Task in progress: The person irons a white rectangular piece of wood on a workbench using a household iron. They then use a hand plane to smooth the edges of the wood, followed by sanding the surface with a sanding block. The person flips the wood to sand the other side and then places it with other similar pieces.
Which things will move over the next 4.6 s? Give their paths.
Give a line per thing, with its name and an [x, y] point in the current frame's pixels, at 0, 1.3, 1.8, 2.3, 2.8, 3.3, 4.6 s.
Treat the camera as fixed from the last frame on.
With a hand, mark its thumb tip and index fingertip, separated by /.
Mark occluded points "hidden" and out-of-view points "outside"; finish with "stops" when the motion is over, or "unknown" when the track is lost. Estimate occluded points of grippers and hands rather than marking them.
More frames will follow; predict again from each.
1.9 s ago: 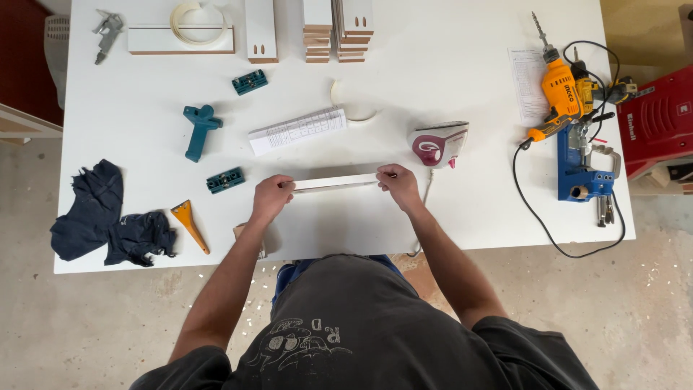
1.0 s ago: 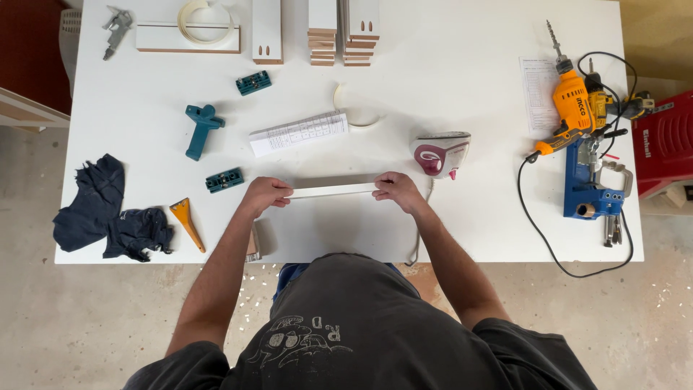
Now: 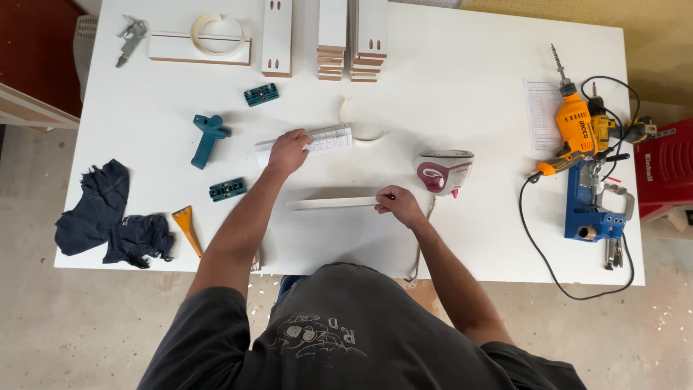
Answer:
folded printed paper sheet: [307, 143] [336, 206] [343, 204] [336, 206] [335, 206] [346, 204] [336, 211]
white and maroon household iron: [443, 172] [443, 172] [443, 172] [443, 172] [443, 172] [443, 172] [377, 207]
left hand: [307, 150]/[308, 143] [322, 213]/[327, 206] [338, 205]/[340, 207] [302, 209]/[308, 209] [311, 209]/[311, 209] [339, 206]/[337, 209] [326, 205]/[320, 202]
right hand: [377, 198]/[377, 196] [378, 199]/[379, 196] [384, 197]/[392, 188] [375, 204]/[374, 202] [375, 205]/[373, 203] [433, 203]/[443, 203] [372, 204]/[388, 198]

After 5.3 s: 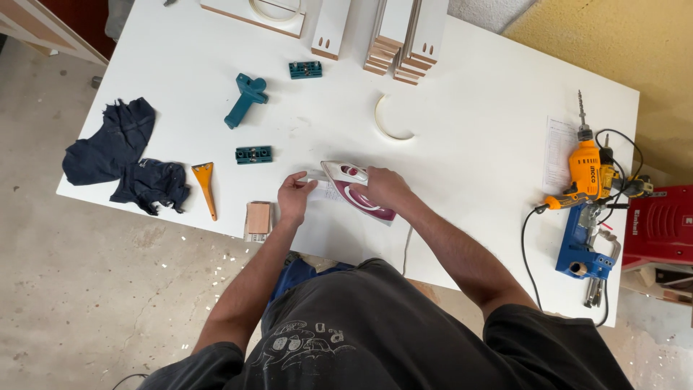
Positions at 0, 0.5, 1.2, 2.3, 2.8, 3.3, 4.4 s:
white rectangular wooden board: [334, 199] [335, 199] [337, 200] [352, 200] [336, 199] hidden [344, 200]
folded printed paper sheet: [328, 190] [315, 192] [326, 190] [348, 191] [321, 191] [321, 191] [334, 190]
white and maroon household iron: [360, 190] [335, 186] [355, 189] [406, 195] [367, 188] [331, 183] [366, 189]
left hand: [318, 182]/[306, 174] [294, 190]/[302, 180] [311, 178]/[308, 178] [320, 181]/[308, 181] [281, 179]/[307, 180] [277, 179]/[307, 180] [319, 178]/[308, 179]
right hand: [352, 185]/[370, 180] [322, 183]/[343, 177] [347, 185]/[365, 180] [402, 192]/[419, 188] [360, 184]/[379, 180] [321, 180]/[342, 172] [359, 186]/[377, 179]

